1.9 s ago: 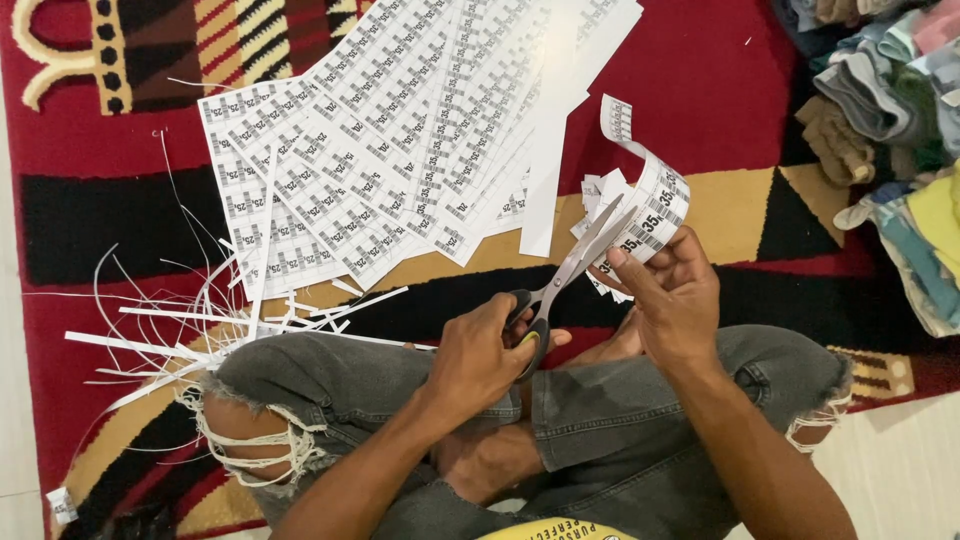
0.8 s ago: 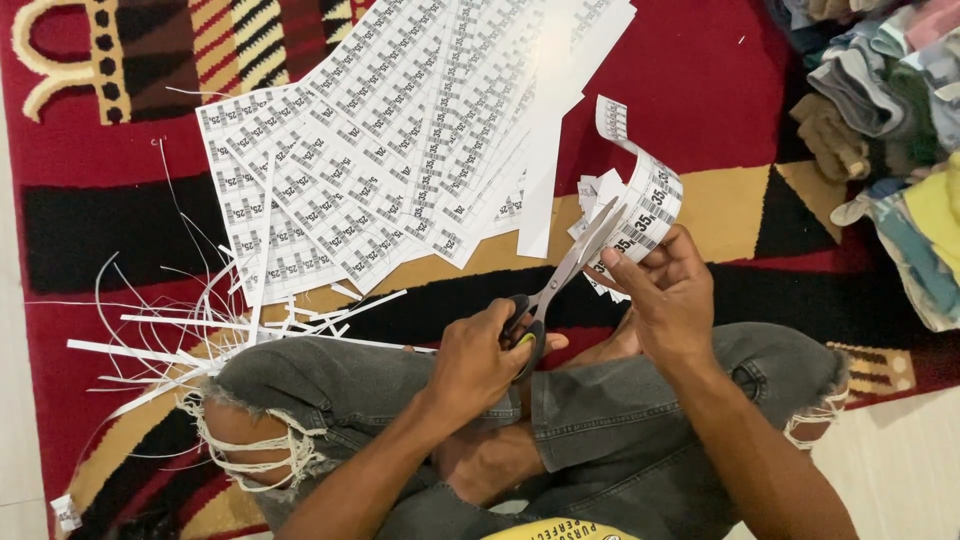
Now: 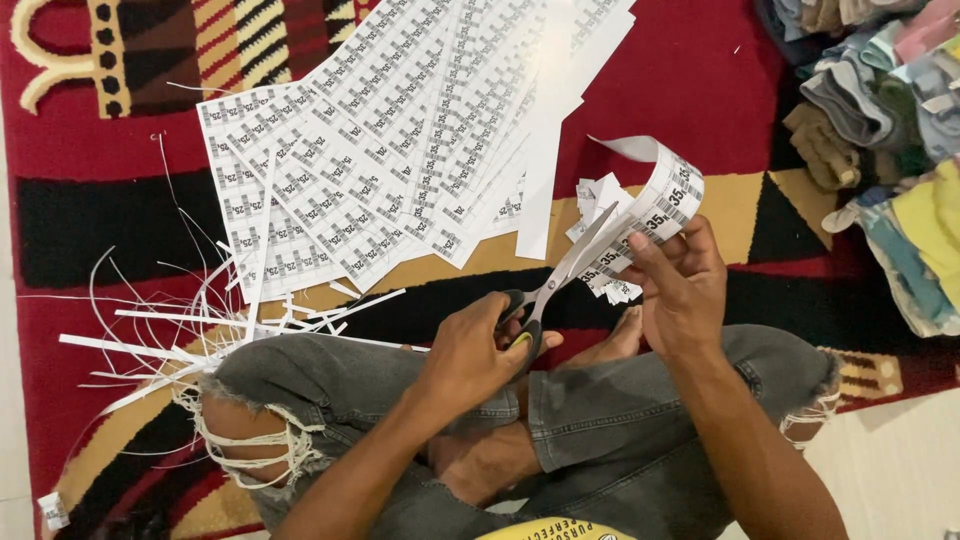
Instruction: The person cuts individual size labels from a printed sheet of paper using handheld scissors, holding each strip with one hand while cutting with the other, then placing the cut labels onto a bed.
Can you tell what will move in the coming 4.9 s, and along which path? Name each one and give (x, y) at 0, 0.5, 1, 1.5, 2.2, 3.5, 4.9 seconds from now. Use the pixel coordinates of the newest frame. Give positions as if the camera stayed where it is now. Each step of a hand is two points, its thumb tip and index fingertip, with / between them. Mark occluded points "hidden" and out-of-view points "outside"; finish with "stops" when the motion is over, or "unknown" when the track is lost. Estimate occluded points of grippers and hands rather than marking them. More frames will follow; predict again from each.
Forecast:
paper strip of 35 labels: (677, 186) (680, 182) (682, 181) (684, 181) (685, 181) (698, 184) (704, 190)
right hand: (642, 236)/(664, 223) (641, 236)/(664, 223) (643, 235)/(666, 224) (643, 235)/(666, 224) (642, 234)/(665, 222) (692, 197)/(688, 175) (668, 225)/(688, 204)

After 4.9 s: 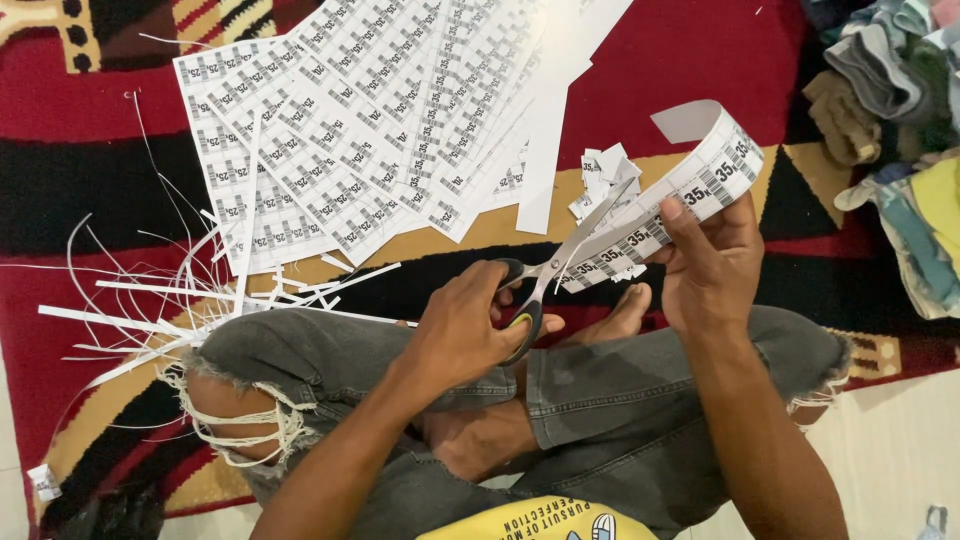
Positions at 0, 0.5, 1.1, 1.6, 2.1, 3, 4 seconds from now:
left hand: (548, 328)/(515, 290) (549, 326)/(516, 291) (545, 320)/(517, 290) (543, 318)/(516, 290) (545, 320)/(516, 294) (538, 314)/(517, 293) (532, 314)/(516, 292)

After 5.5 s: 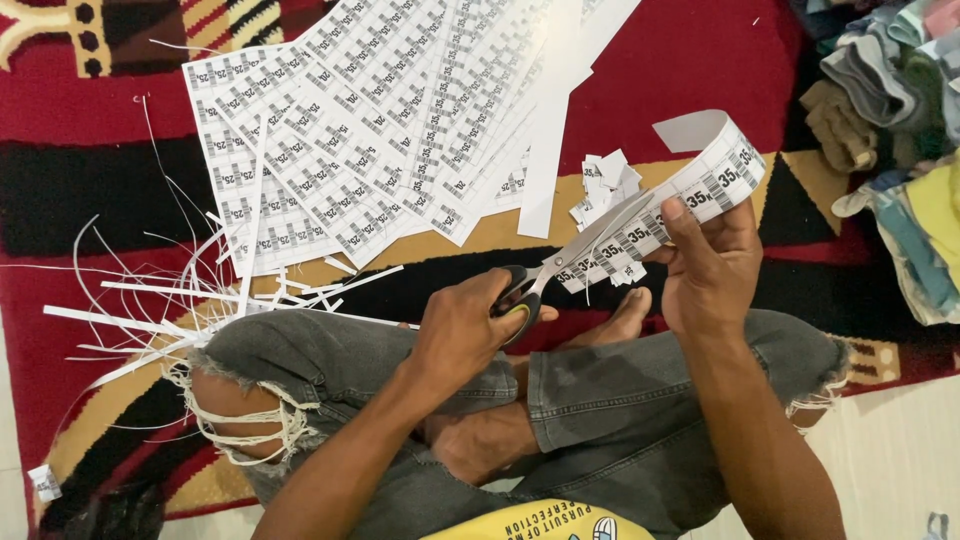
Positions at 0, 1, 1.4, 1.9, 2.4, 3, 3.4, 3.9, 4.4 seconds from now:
paper strip of 35 labels: (722, 174) (727, 171) (728, 171) (724, 171) (694, 179) (695, 184) stops
left hand: (530, 310)/(514, 297) (532, 310)/(516, 293) (540, 310)/(520, 298) (550, 334)/(519, 295) (551, 324)/(516, 289) (545, 320)/(516, 286) (544, 320)/(518, 287) (528, 312)/(517, 284) (528, 310)/(517, 283)
right hand: (680, 207)/(697, 186) (684, 207)/(701, 186) (684, 207)/(699, 186) (681, 205)/(702, 180) (645, 222)/(665, 196) (636, 229)/(664, 204) stops

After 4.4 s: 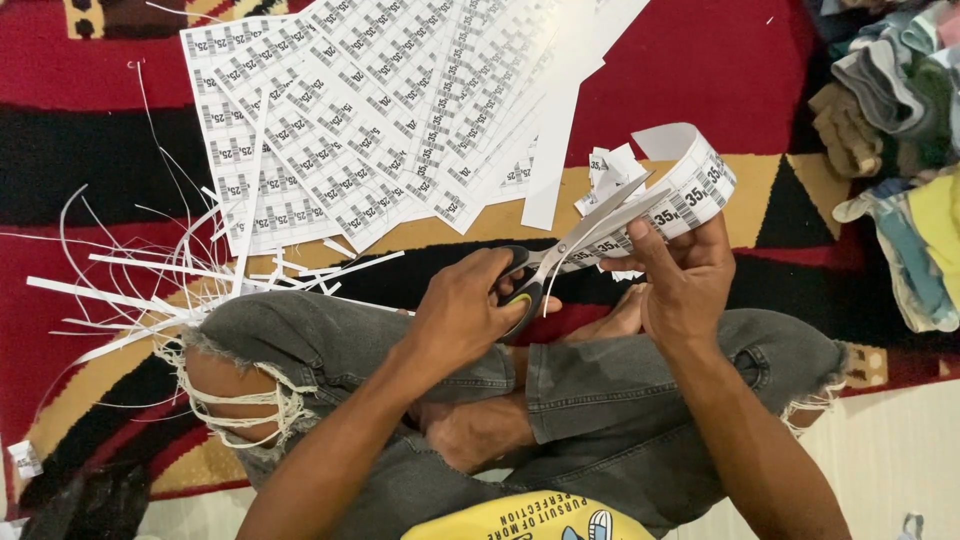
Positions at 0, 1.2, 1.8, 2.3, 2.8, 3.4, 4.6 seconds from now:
paper strip of 35 labels: (701, 187) (705, 184) (717, 177) stops
right hand: (640, 224)/(670, 199) (642, 224)/(671, 198) (687, 208)/(699, 182) (672, 216)/(695, 192) stops

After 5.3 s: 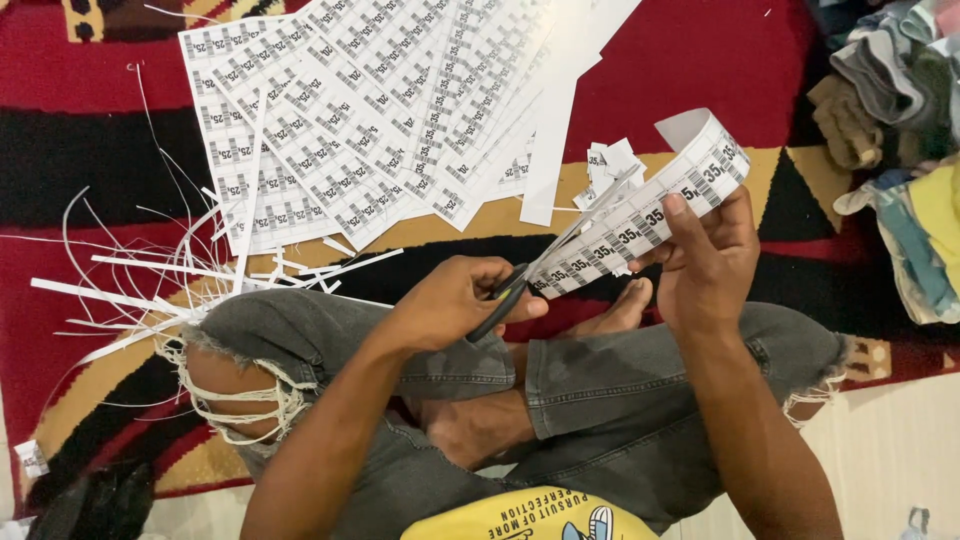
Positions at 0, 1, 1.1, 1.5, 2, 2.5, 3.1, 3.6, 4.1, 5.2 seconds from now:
black-handled scissors: (537, 264) (548, 251) (547, 249) (554, 245) (553, 244) (553, 242) (553, 242) (554, 241) (554, 241) (555, 249)
paper strip of 35 labels: (694, 175) (685, 186) (685, 186) (678, 191) (709, 186) (714, 183) (713, 182) (709, 182) (709, 180) (719, 172)
left hand: (529, 312)/(516, 310) (533, 315)/(508, 275) (535, 314)/(509, 276) (532, 308)/(513, 272) (529, 304)/(508, 270) (524, 307)/(508, 269) (517, 305)/(508, 267) (519, 303)/(512, 262) (520, 300)/(510, 259) (517, 299)/(506, 269)
right hand: (681, 198)/(698, 189) (641, 224)/(660, 208) (640, 226)/(659, 210) (634, 234)/(652, 211) (649, 228)/(662, 205) (650, 225)/(660, 207) (650, 223)/(659, 202) (650, 222)/(659, 202) (650, 222)/(659, 203) (712, 194)/(710, 172)

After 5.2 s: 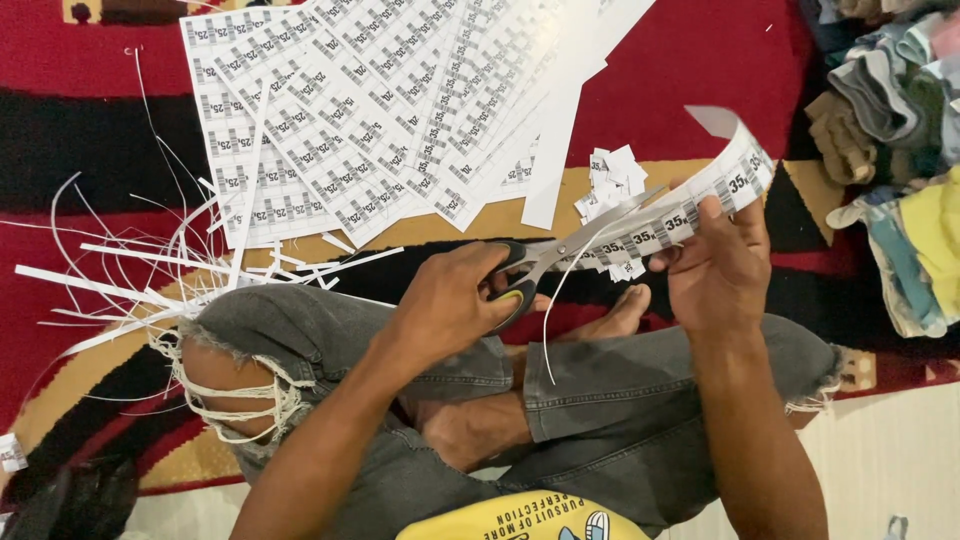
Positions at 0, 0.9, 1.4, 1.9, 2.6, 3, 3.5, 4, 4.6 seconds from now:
right hand: (718, 202)/(716, 180) (696, 208)/(703, 195) (695, 204)/(705, 188) stops

